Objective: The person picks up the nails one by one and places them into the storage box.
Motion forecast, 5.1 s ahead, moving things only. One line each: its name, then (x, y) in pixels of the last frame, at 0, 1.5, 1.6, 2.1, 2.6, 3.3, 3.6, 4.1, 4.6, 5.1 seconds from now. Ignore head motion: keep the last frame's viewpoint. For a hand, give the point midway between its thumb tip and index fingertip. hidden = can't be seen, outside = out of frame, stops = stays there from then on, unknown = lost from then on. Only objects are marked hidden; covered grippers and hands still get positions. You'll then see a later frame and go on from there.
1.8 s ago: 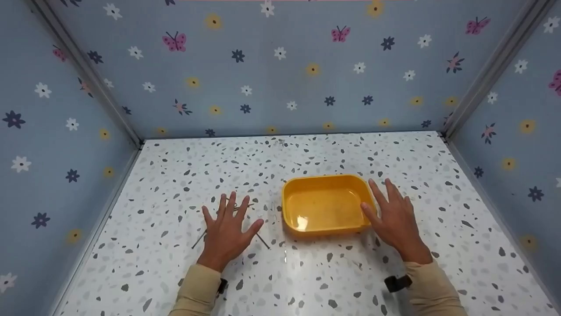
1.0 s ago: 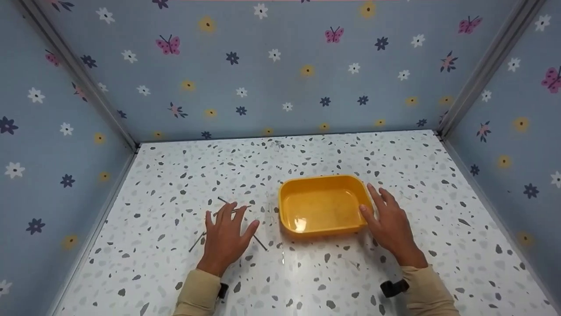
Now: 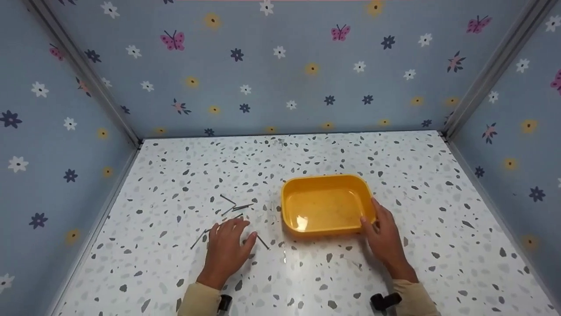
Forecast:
thin gray metal nail: (263, 242) (263, 242) (263, 242) (263, 243) (263, 248) (265, 243) (266, 243) (264, 241) (261, 234) (260, 225)
left hand: (246, 224) (252, 234) (252, 234) (254, 237) (252, 241) (250, 241) (249, 243) (247, 243) (249, 234) (251, 226)

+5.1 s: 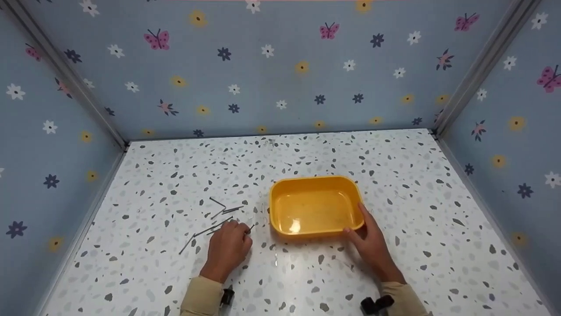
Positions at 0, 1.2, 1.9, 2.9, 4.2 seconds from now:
thin gray metal nail: (251, 228) (255, 220) (266, 210) (275, 208) (295, 207)
left hand: (241, 230) (248, 220) (261, 209) (270, 208) (287, 206)

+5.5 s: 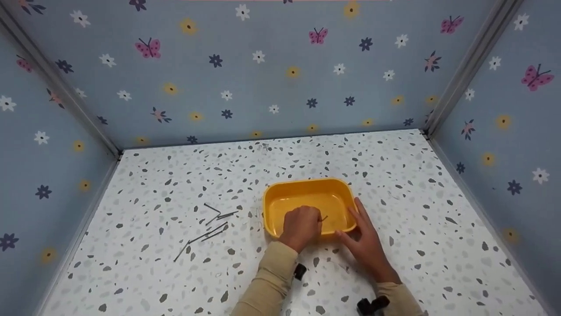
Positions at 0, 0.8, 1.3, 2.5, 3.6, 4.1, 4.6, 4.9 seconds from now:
thin gray metal nail: (323, 219) (335, 219) (335, 218) (336, 228) (336, 228) (336, 228) hidden hidden
left hand: (314, 218) (322, 215) (323, 216) (322, 215) (296, 205) (282, 205) (268, 201) (259, 203)

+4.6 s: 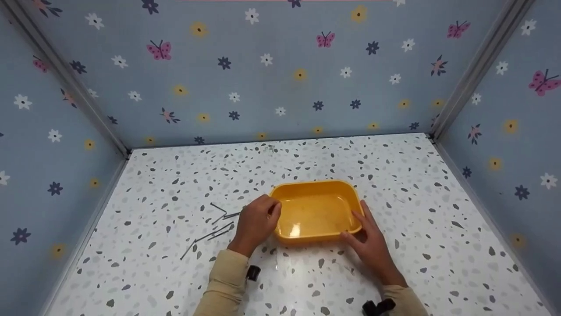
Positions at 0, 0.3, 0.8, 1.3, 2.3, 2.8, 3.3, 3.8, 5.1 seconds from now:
left hand: (274, 201) (266, 203) (253, 209) (238, 215) (205, 223) (206, 223) (208, 222) (206, 222) (206, 228)

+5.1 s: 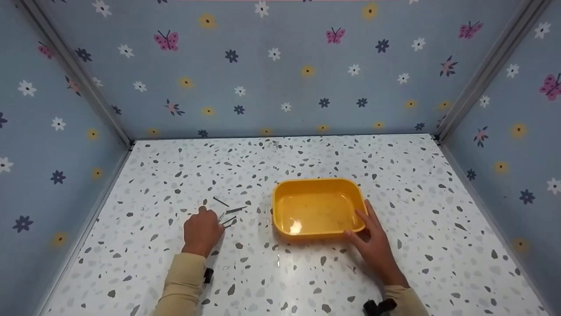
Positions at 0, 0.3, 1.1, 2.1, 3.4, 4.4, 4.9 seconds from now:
thin gray metal nail: (221, 216) (220, 216) (221, 210) (231, 205) (263, 198) (285, 192) (294, 191)
left hand: (208, 222) (208, 221) (207, 213) (219, 206) (255, 197) (280, 194) (289, 194)

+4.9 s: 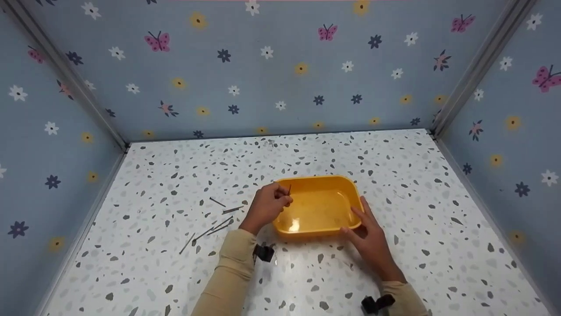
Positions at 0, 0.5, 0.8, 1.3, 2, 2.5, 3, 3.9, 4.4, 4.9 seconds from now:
thin gray metal nail: (289, 190) (295, 189) (299, 188) (309, 194) (322, 201) (331, 202) (344, 215) stops
left hand: (284, 193) (287, 191) (293, 190) (301, 190) (307, 195) (318, 197) (321, 199) (319, 199) (320, 200) (317, 209)

